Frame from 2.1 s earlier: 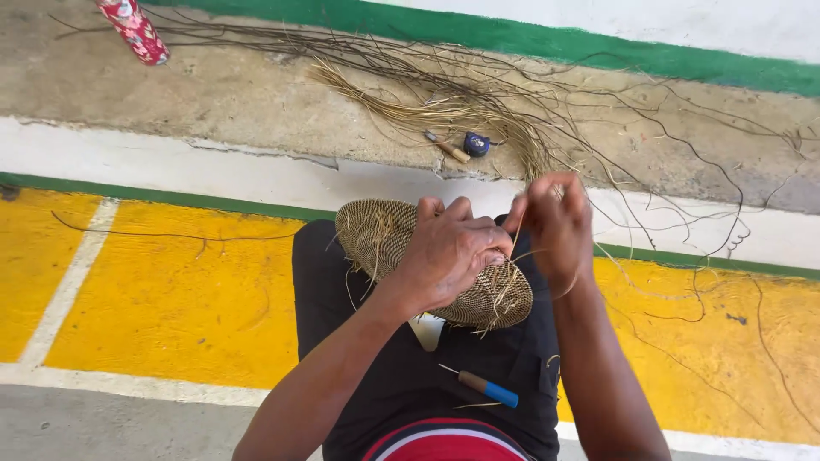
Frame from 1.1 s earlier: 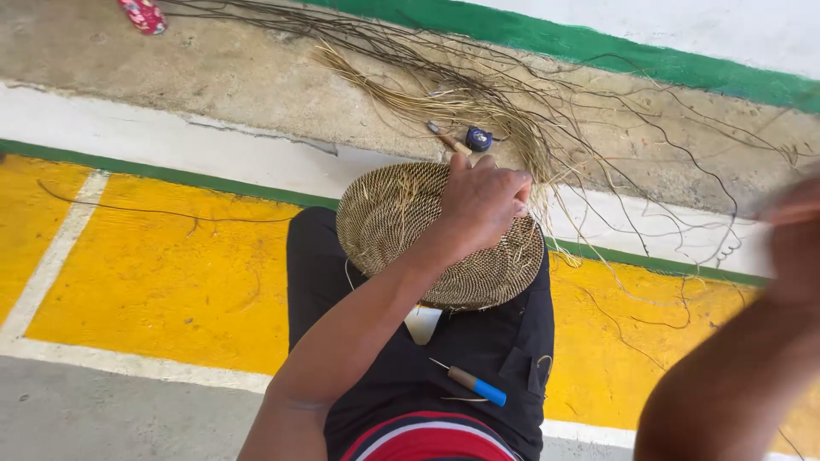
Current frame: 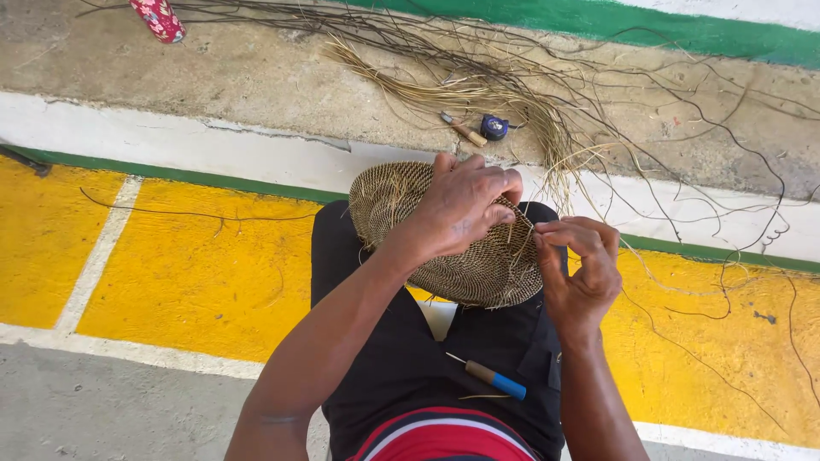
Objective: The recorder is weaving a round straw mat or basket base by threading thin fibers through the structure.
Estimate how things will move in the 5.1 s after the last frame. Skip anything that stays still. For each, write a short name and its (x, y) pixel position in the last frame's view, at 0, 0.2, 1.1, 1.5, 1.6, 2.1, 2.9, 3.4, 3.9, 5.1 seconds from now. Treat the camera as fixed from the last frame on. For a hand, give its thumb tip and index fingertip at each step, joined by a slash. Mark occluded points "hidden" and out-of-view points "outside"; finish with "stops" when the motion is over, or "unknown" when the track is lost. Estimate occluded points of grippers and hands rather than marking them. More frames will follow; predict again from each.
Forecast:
thin straw weaving strand: (525, 219) (525, 221) (514, 240) (539, 200) (526, 228) (538, 222) (542, 212) (565, 123) hidden (518, 222)
left hand: (516, 222)/(511, 206) (515, 222)/(510, 209) (508, 244)/(505, 231) (504, 243)/(508, 233) (506, 245)/(511, 235) (529, 231)/(530, 221) (517, 231)/(527, 228) (514, 226)/(524, 227) (522, 203)/(515, 202) (508, 226)/(509, 209)
right hand: (538, 235)/(551, 236) (536, 235)/(544, 236) (524, 243)/(516, 234) (546, 192)/(537, 190) (533, 220)/(527, 214) (557, 219)/(549, 209) (550, 208)/(540, 205) outside (793, 171)/(801, 142) (525, 237)/(536, 236)

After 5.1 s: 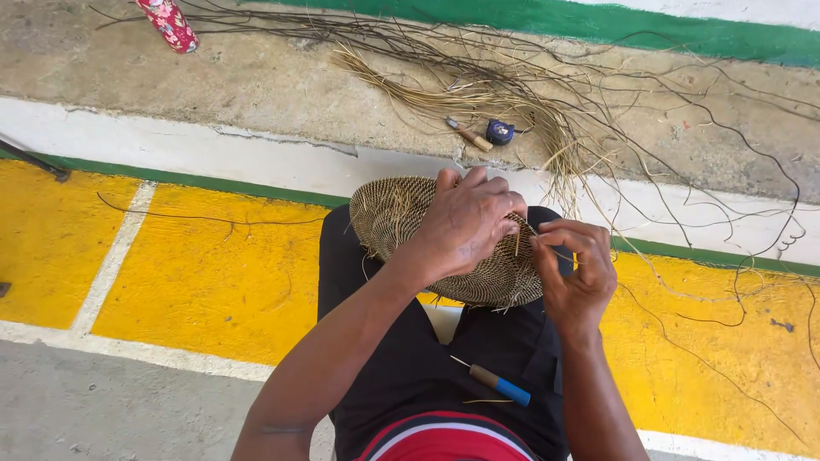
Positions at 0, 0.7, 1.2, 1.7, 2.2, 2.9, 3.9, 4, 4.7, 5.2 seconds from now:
thin straw weaving strand: (528, 225) (540, 284) (543, 338) (504, 328) (573, 294) (563, 291) (618, 239) (606, 226) (551, 231) (527, 224)
left hand: (517, 229)/(518, 212) (514, 239)/(544, 220) (518, 261)/(555, 236) (521, 256)/(554, 235) (524, 268)/(549, 260) (519, 261)/(546, 257) (521, 230)/(527, 211) (530, 238)/(531, 209) (528, 192)/(526, 201) (512, 223)/(508, 213)
right hand: (535, 240)/(546, 239) (546, 249)/(545, 236) (556, 206)/(546, 196) (544, 240)/(536, 235) (556, 236)/(547, 235) (579, 202)/(568, 208) outside/(797, 228) (650, 236)/(644, 222) (576, 286)/(583, 277) (539, 240)/(551, 238)

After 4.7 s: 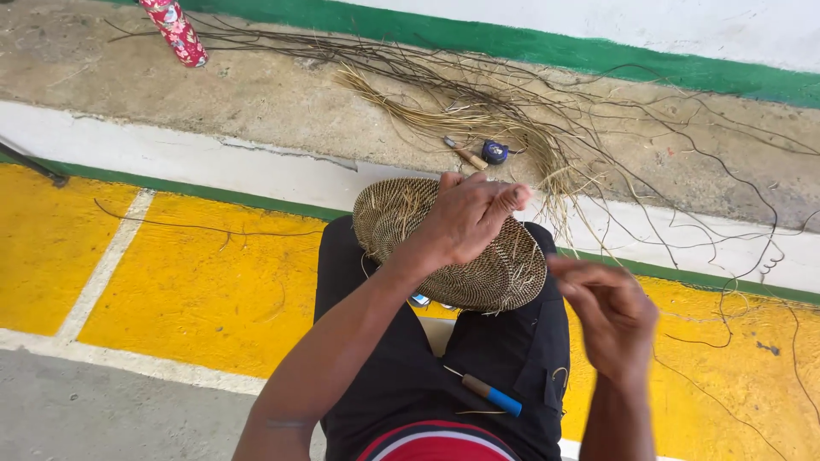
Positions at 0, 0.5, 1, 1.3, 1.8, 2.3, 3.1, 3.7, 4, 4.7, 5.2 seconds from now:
thin straw weaving strand: (545, 237) (522, 230) (522, 233) (519, 233) (513, 236) (513, 318) (576, 274) (561, 108) (560, 133) (556, 209) (552, 206)
left hand: (523, 199)/(520, 208) (507, 229)/(504, 220) (509, 229)/(506, 221) (509, 233)/(508, 224) (508, 237)/(507, 227) (502, 252)/(495, 234) (502, 247)/(510, 244) (501, 228)/(507, 221) (497, 218)/(511, 206) (503, 219)/(522, 201) (502, 217)/(516, 199)
right hand: (569, 290)/(576, 281) (533, 246)/(545, 243) (521, 244)/(533, 241) (522, 243)/(532, 242) (521, 243)/(534, 242) (520, 254)/(512, 243) (536, 239)/(527, 231) outside/(596, 0) unknown

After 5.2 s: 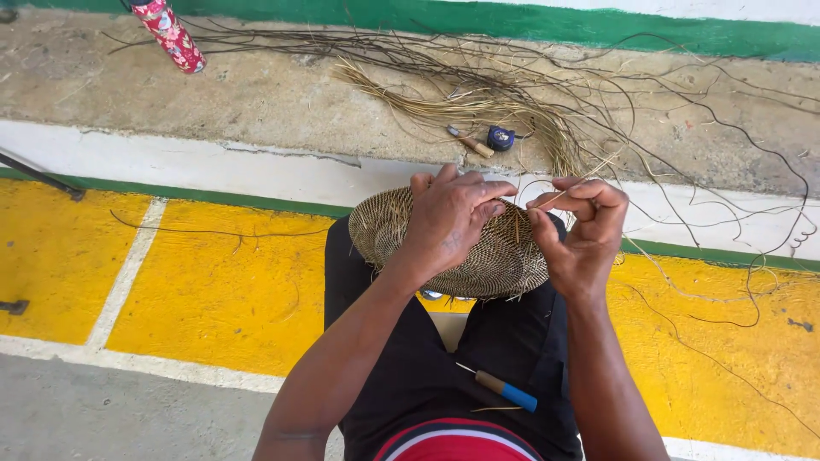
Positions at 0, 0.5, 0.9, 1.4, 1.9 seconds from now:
thin straw weaving strand: (553, 196) (553, 199) (545, 198) (521, 207) (516, 216)
right hand: (532, 211)/(579, 197) (530, 212)/(572, 196) (531, 208)/(570, 195) (518, 216)/(531, 208) (519, 228)/(528, 221)

